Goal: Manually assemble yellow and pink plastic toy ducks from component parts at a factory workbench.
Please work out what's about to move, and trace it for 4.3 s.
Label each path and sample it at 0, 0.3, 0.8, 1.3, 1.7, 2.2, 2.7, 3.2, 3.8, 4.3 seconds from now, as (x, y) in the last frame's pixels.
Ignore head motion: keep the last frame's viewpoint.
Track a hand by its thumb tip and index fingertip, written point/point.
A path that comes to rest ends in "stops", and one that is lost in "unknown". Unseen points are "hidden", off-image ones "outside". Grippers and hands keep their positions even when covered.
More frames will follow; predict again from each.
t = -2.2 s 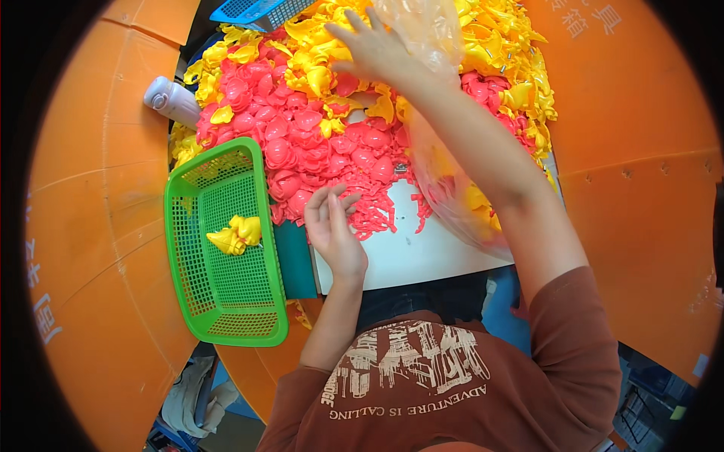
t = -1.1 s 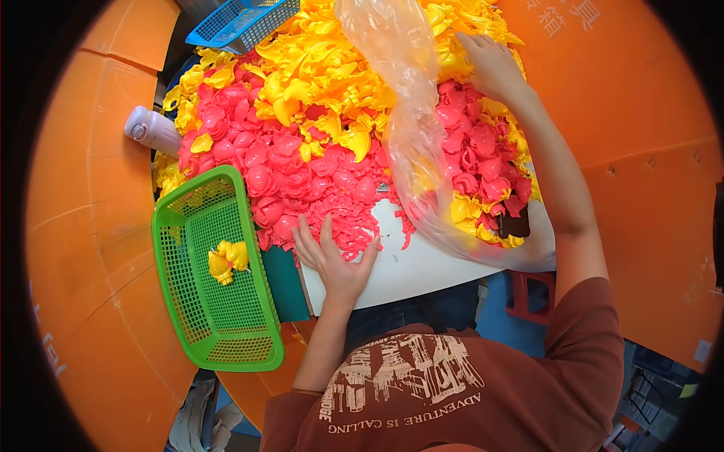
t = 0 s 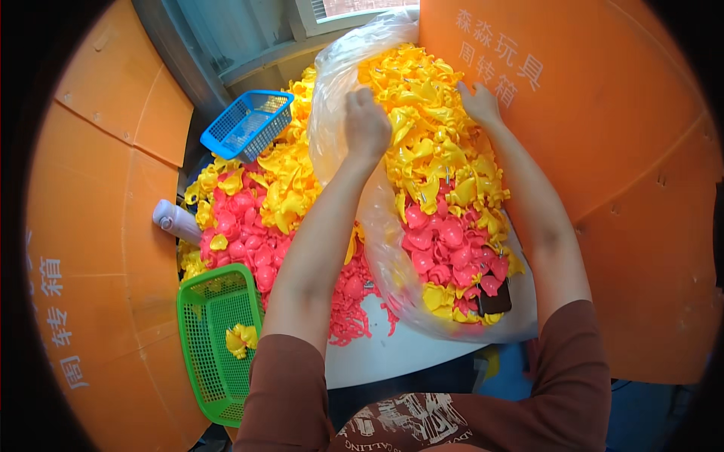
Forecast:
bunch of yellow duck shells: (421, 113) (415, 115) (417, 119) (423, 159) (419, 223) (419, 231) (419, 231) hidden hidden hidden
yellow duck half with metal pin: hidden hidden hidden hidden hidden hidden hidden hidden (415, 227) (351, 314)
left hand: (391, 108)/(371, 97) (399, 86)/(371, 81) (414, 92)/(391, 92) (420, 130)/(410, 135) (422, 229)/(408, 206) (407, 205)/(379, 172) outside outside outside (334, 319)/(335, 302)
right hand: (457, 82)/(474, 88) (437, 74)/(450, 81) (422, 85)/(432, 88) (423, 131)/(433, 112) (428, 202)/(429, 182) (433, 196)/(441, 178) (425, 250)/(426, 240) (410, 256)/(419, 240) (430, 217)/(426, 224) (374, 334)/(361, 330)

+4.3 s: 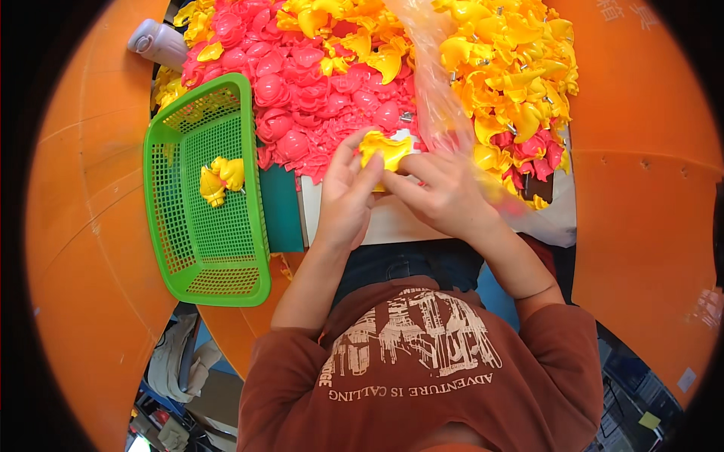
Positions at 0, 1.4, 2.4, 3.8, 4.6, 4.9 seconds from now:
yellow duck half with metal pin: (386, 150) (379, 166) (375, 173) (343, 138) (367, 139) (368, 145)
rounded pink duck piece: hidden hidden hidden (379, 135) (360, 158) (358, 163)
left hand: (362, 152)/(362, 132) (374, 161)/(376, 148) (367, 163)/(369, 157) (358, 133)/(345, 119) (325, 144)/(359, 120) (325, 147)/(361, 126)
right hand: (409, 182)/(397, 173) (388, 149)/(389, 145) (363, 145)/(377, 151) (392, 150)/(387, 139) (373, 172)/(375, 164) (374, 178)/(373, 167)

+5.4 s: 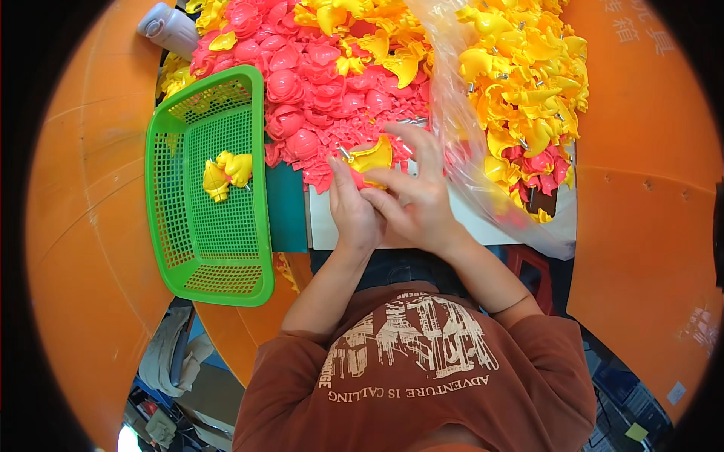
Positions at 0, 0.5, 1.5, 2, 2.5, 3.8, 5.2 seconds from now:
yellow duck half with metal pin: (372, 158) (364, 170) (383, 182) (358, 164) (366, 165) (385, 181) (393, 182)
rounded pink duck piece: (358, 179) (348, 182) (372, 192) (340, 173) (355, 158) (380, 188) (396, 184)
yellow duck half shell: hidden hidden hidden hidden (378, 150) (389, 172) (396, 166)
left hand: (327, 161)/(369, 145) (321, 154)/(363, 152) (350, 155)/(381, 161) (317, 148)/(358, 146) (325, 139)/(365, 125) (349, 172)/(383, 138) (366, 159)/(392, 134)
right hand: (378, 184)/(381, 167) (420, 151)/(415, 142) (396, 167)/(392, 159) (392, 106)/(386, 93) (402, 122)/(390, 112) (395, 215)/(391, 159) (408, 198)/(401, 147)

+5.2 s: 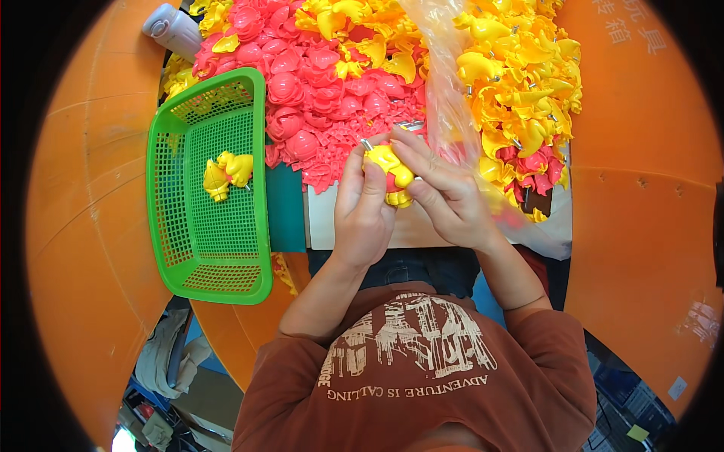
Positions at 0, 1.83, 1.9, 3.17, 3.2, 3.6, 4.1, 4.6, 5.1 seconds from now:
yellow duck half with metal pin: (388, 181) (394, 180) (394, 181) (241, 200) stops
yellow duck half shell: (390, 166) (395, 176) (396, 176) (241, 200) stops
yellow duck half with metal pin: hidden hidden hidden (424, 152) (407, 160) (361, 170) (369, 169) (378, 168) (383, 165)
left hand: (362, 159)/(387, 135) (402, 188)/(386, 154) (398, 184)/(382, 153) (395, 144)/(418, 132) (389, 146)/(412, 133) (352, 162)/(355, 149) unknown
right hand: (403, 196)/(395, 147) (411, 147)/(404, 163) (414, 142)/(409, 163) (489, 140)/(487, 129) (459, 146)/(454, 137) (402, 141)/(404, 139) (408, 141)/(403, 130) (404, 162)/(403, 151) (409, 167)/(409, 156)

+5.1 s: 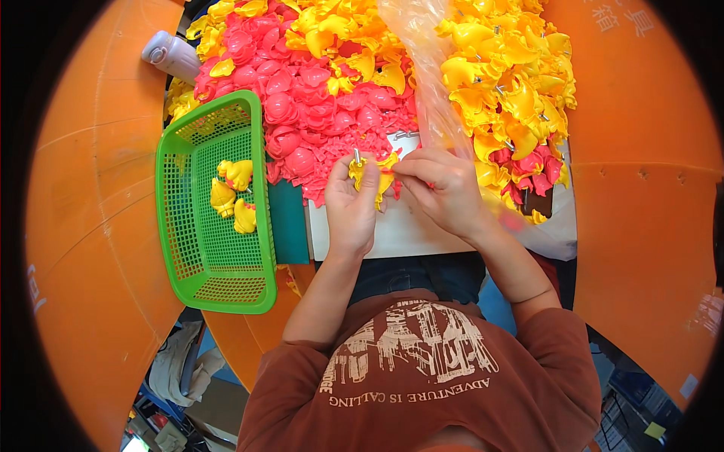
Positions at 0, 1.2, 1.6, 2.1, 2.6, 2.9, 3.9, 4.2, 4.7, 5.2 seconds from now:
yellow duck half with metal pin: (377, 176) (375, 186) (367, 188) (331, 176) (370, 152) (370, 152) (337, 164) (344, 161) (374, 192) (375, 183)
small pink duck comb: (390, 167) (377, 166) (369, 170) hidden hidden hidden hidden hidden hidden hidden
rounded pink duck piece: hidden hidden hidden (347, 109) (360, 168) (361, 171) (323, 175) (330, 174) (374, 192) (371, 185)
yellow duck half shell: hidden hidden hidden hidden hidden hidden hidden hidden (378, 176) (381, 156)
left hand: (370, 163)/(373, 159) (336, 162)/(373, 159) (334, 165)/(363, 164) (298, 162)/(327, 154) (325, 155)/(358, 133) (324, 155)/(359, 130) (297, 166)/(328, 149) (306, 163)/(334, 151) (349, 153)/(375, 142) (343, 157)/(367, 143)
right hand: (402, 177)/(400, 166) (391, 175)/(382, 163) (379, 175)/(370, 165) (359, 115)/(357, 107) (379, 183)/(376, 174) (378, 185)/(375, 176) (385, 85)/(382, 79) (380, 82)/(381, 80) (377, 152)/(364, 148) (392, 187)/(387, 135)

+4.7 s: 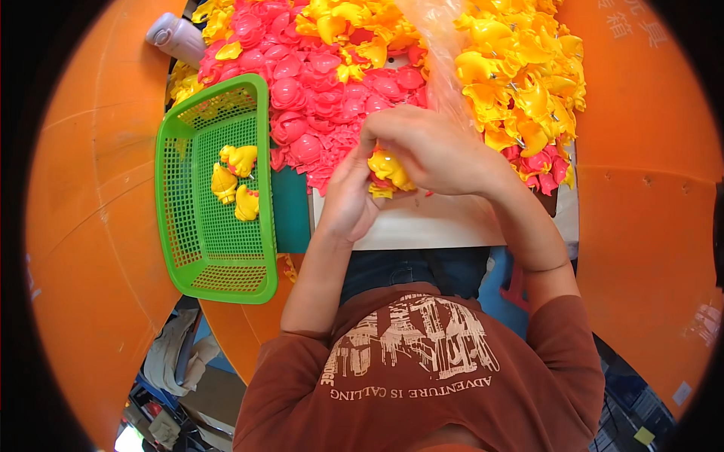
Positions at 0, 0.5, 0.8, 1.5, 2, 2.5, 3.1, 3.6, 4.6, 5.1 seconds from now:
yellow duck half with metal pin: (381, 183) (383, 174) (378, 160) (387, 176) (395, 165) (403, 177) (407, 189) (406, 178) (404, 178) (402, 172)
small pink duck comb: hidden hidden hidden hidden (401, 153) (409, 165) (413, 183) (409, 168) (403, 149) (399, 145)
rounded pink duck piece: (381, 183) (379, 176) (370, 163) (378, 181) (371, 185) (380, 196) (391, 210) (384, 195) (383, 178) (385, 174)
yellow duck half shell: (388, 167) (393, 147) (396, 146) (394, 172) (401, 178) (406, 190) (414, 203) (411, 190) (407, 176) (407, 168)
left hand: (358, 143)/(384, 133) (352, 146)/(376, 133) (344, 148)/(362, 130) (357, 165)/(380, 132) (388, 190)/(380, 138) (382, 207)/(389, 141) (424, 234)/(397, 162) (406, 218)/(389, 152) (401, 177)/(391, 147) (397, 183)/(388, 146)
right hand: (388, 142)/(376, 138) (402, 179)/(399, 125) (397, 175)/(408, 121) (397, 207)/(398, 147) (423, 185)/(409, 130) (431, 182)/(411, 150) (431, 175)/(424, 151) (427, 173)/(432, 145) (418, 147)/(411, 136) (409, 203)/(404, 144)

